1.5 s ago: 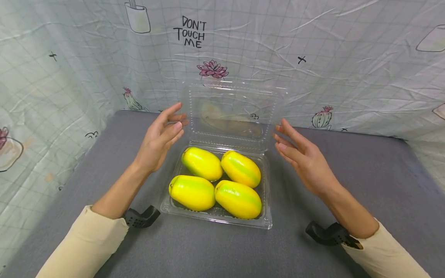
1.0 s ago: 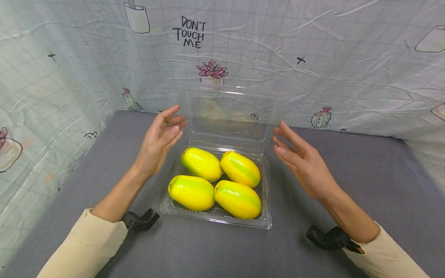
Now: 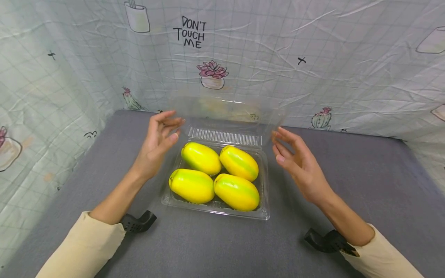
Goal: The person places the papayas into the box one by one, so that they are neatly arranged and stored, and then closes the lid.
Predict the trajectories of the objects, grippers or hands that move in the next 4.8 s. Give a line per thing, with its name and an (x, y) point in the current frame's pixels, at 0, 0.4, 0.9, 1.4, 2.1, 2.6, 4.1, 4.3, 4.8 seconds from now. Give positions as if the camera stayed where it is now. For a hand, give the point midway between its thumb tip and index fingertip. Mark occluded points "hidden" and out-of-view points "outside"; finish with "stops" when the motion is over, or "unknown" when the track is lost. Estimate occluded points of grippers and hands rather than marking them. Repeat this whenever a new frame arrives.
clear plastic clamshell box: (222, 153) (222, 156) (220, 162) (219, 168) (219, 171) (217, 172) stops
left hand: (174, 123) (173, 131) (170, 143) (166, 155) (162, 167) (161, 173) (162, 184) stops
right hand: (277, 143) (278, 150) (280, 159) (278, 170) (277, 181) (275, 187) (268, 197) stops

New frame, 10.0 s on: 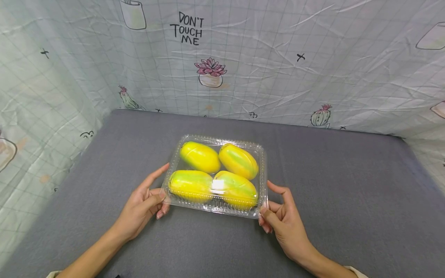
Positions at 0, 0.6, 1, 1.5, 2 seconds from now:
right hand: (263, 197) (265, 195) (267, 193) (267, 192) (269, 187)

